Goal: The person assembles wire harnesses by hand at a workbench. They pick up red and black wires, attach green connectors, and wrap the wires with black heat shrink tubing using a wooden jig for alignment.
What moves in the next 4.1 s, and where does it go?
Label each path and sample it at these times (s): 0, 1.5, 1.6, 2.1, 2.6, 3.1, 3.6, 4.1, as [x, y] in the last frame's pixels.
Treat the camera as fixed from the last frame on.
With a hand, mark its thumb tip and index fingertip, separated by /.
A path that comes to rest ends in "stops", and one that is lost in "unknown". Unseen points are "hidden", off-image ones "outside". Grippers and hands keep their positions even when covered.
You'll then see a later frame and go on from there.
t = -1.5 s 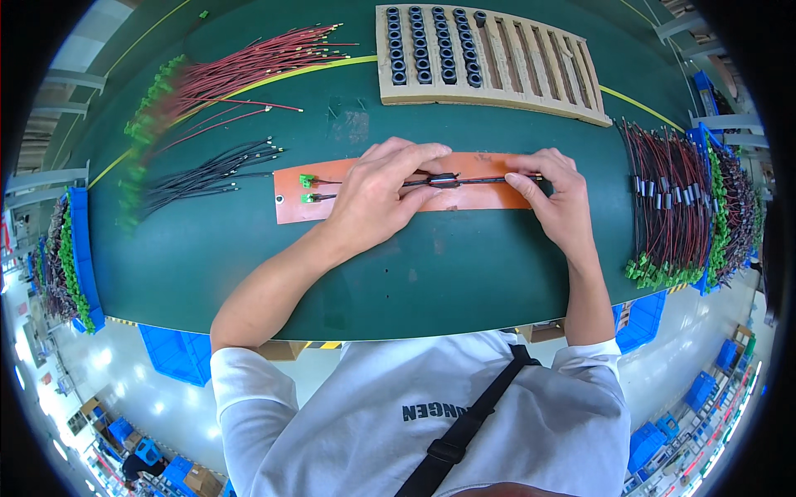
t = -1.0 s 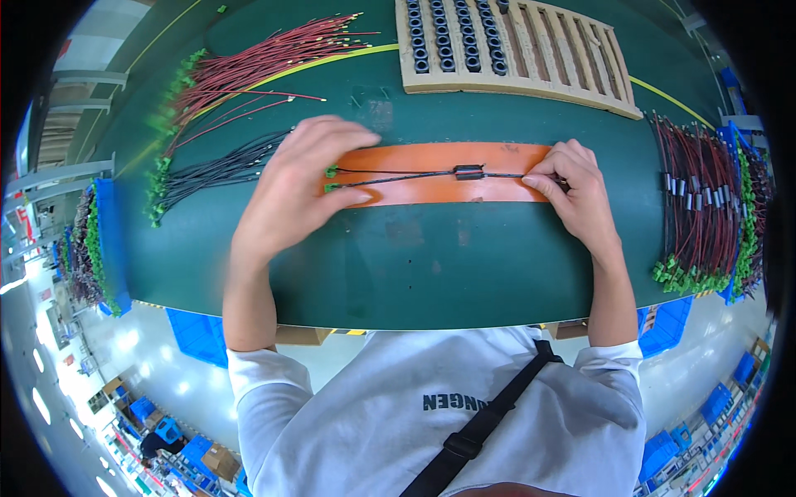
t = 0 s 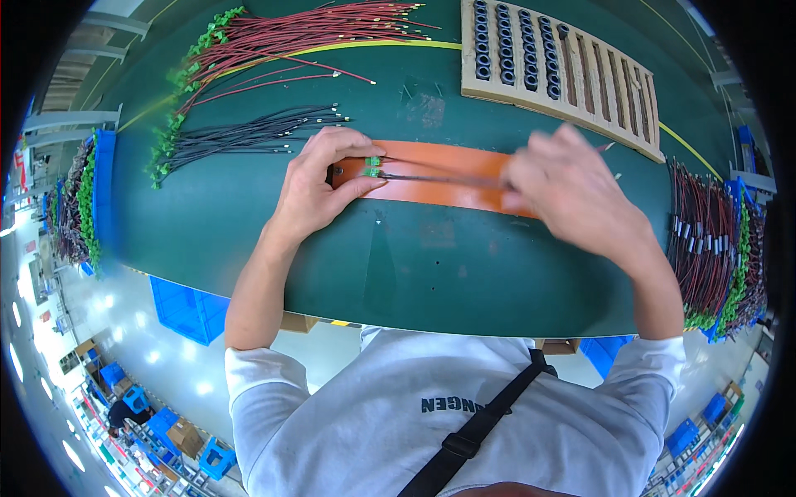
red and black wire harness with ferrite core: [507, 184] [519, 171] [519, 178] [520, 180] [522, 186] [521, 169] [523, 168] [522, 182]
right hand: [512, 187]/[527, 177] [516, 189]/[525, 172] [515, 186]/[525, 170] [515, 189]/[525, 175] [516, 192]/[524, 175] [516, 191]/[523, 171] [518, 179]/[525, 161] [515, 193]/[523, 175]

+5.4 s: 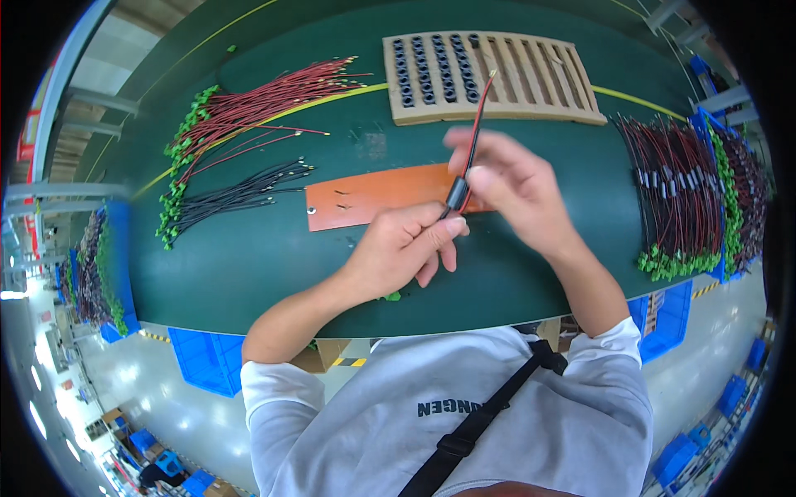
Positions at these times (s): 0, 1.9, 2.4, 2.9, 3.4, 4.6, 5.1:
red and black wire harness with ferrite core: [458, 194] [451, 214] [468, 246] [455, 236] [457, 225] [469, 252] [695, 177]
left hand: [455, 221]/[462, 231] [448, 229]/[464, 222] [434, 204]/[441, 202] [426, 205]/[430, 212] [401, 189]/[416, 191] [417, 211]/[436, 203] [432, 220]/[445, 225]
right hand: [475, 170]/[463, 143] [465, 196]/[457, 197] [467, 217]/[459, 245] [452, 231]/[446, 253] [451, 224]/[437, 223] [465, 255]/[456, 251] [696, 200]/[693, 199]

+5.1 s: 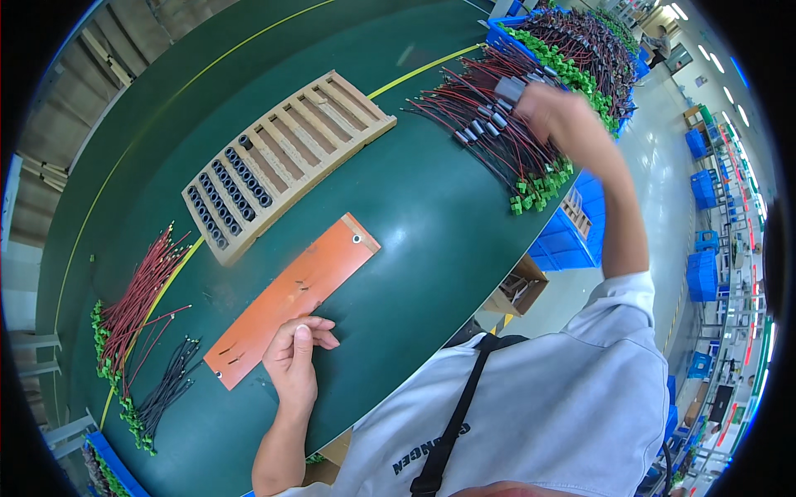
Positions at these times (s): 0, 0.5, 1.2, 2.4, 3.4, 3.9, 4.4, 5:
red and black wire harness with ferrite core: [512, 94] [551, 77] hidden hidden hidden hidden hidden hidden
black cylindrical ferrite core: [245, 142] [245, 142] [254, 133] [265, 124] hidden hidden hidden [329, 248]
red and black wire pair with green connectors: hidden hidden hidden [151, 369] [285, 328] [309, 327] [305, 322] [289, 323]
left hand: [301, 327]/[317, 321] [322, 327]/[335, 325] [327, 347]/[323, 339] [149, 392]/[148, 383] [271, 360]/[262, 356] [305, 338]/[304, 327] [303, 327]/[308, 318] [293, 324]/[295, 313]
right hand: [527, 114]/[525, 115] [558, 84]/[561, 79] [260, 135]/[253, 123] [258, 125]/[264, 117] [288, 318]/[279, 323] [313, 310]/[306, 321] [320, 286]/[300, 283] [340, 220]/[327, 232]

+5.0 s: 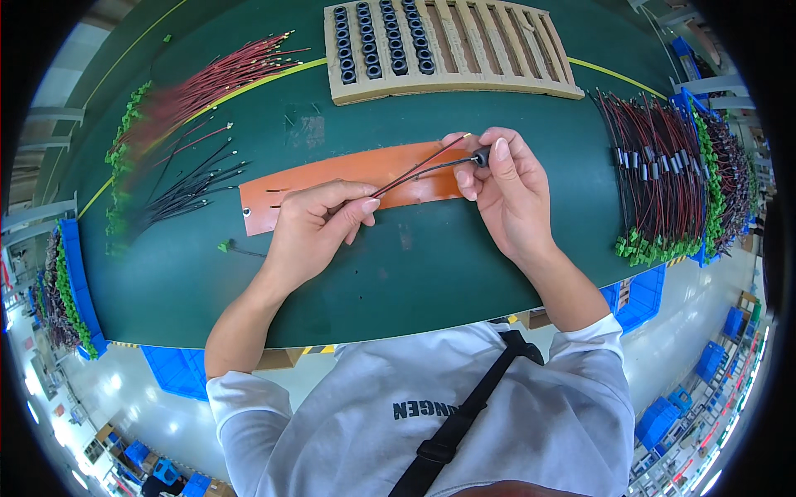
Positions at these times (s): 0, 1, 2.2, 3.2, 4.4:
black cylindrical ferrite core: [483, 157] [485, 154] [433, 207] [373, 166] [357, 178]
red and black wire pair with green connectors: [363, 201] [354, 205] [385, 221] [393, 164] [383, 174]
left hand: [368, 205]/[376, 195] [369, 203]/[373, 187] [391, 219]/[395, 202] [290, 232]/[294, 192] [255, 193]/[252, 166]
right hand: [505, 139]/[481, 140] [503, 144]/[487, 138] [436, 200]/[418, 187] [354, 175]/[343, 168] [344, 184]/[331, 174]

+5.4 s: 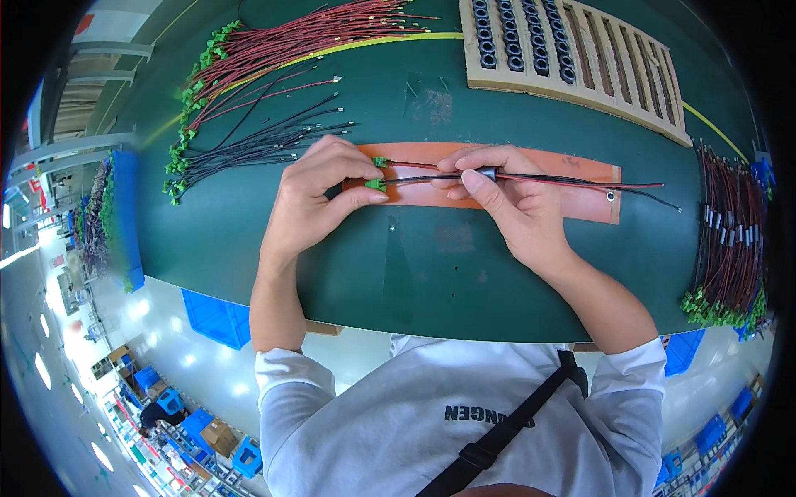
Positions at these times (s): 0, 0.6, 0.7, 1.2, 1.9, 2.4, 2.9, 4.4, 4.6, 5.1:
black cylindrical ferrite core: [485, 175] [485, 174] [484, 174] [484, 174] [482, 171] [469, 169] [455, 181] [460, 167] stops
red and black wire pair with green connectors: [512, 176] [511, 177] [511, 176] [513, 176] [511, 171] [508, 165] [469, 153] [457, 95] [468, 92] [468, 100]
left hand: [377, 195]/[373, 173] [371, 194]/[371, 172] [374, 198]/[375, 177] [372, 191]/[371, 171] [368, 183]/[369, 169] [377, 182]/[385, 153] [438, 223]/[481, 198] [330, 174]/[330, 166] [414, 181]/[411, 169] [430, 169]/[426, 162]
right hand: [471, 178]/[456, 162] [472, 178]/[458, 163] [472, 177]/[458, 162] [470, 181]/[458, 163] [474, 176]/[458, 156] [468, 178]/[447, 151] [446, 194]/[439, 173] [468, 151]/[456, 149] stops

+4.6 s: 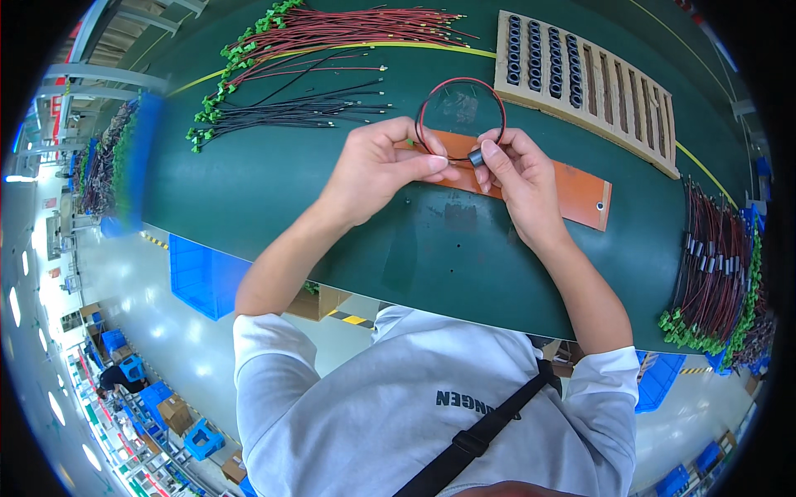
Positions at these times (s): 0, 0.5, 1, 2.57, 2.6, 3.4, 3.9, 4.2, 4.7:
black cylindrical ferrite core: [478, 157] [475, 156] [475, 154] [479, 169] [482, 172] stops
red and black wire pair with green connectors: [494, 97] [493, 104] [494, 108] [477, 167] [479, 170] [491, 172] [490, 170] [490, 171] [486, 178]
left hand: [437, 159]/[436, 149] [451, 153]/[449, 148] [452, 173]/[458, 163] [477, 181]/[480, 162] [481, 182]/[485, 163] [519, 179]/[519, 182] [517, 175]/[515, 179] [518, 180]/[517, 182] [492, 130]/[502, 131]
right hand: [488, 143]/[478, 141] [486, 143]/[476, 142] [489, 140]/[477, 139] [557, 162]/[552, 156] [564, 166]/[559, 161] [552, 180]/[548, 180] [554, 178]/[549, 176] [552, 179]/[549, 177] [563, 183]/[568, 191]

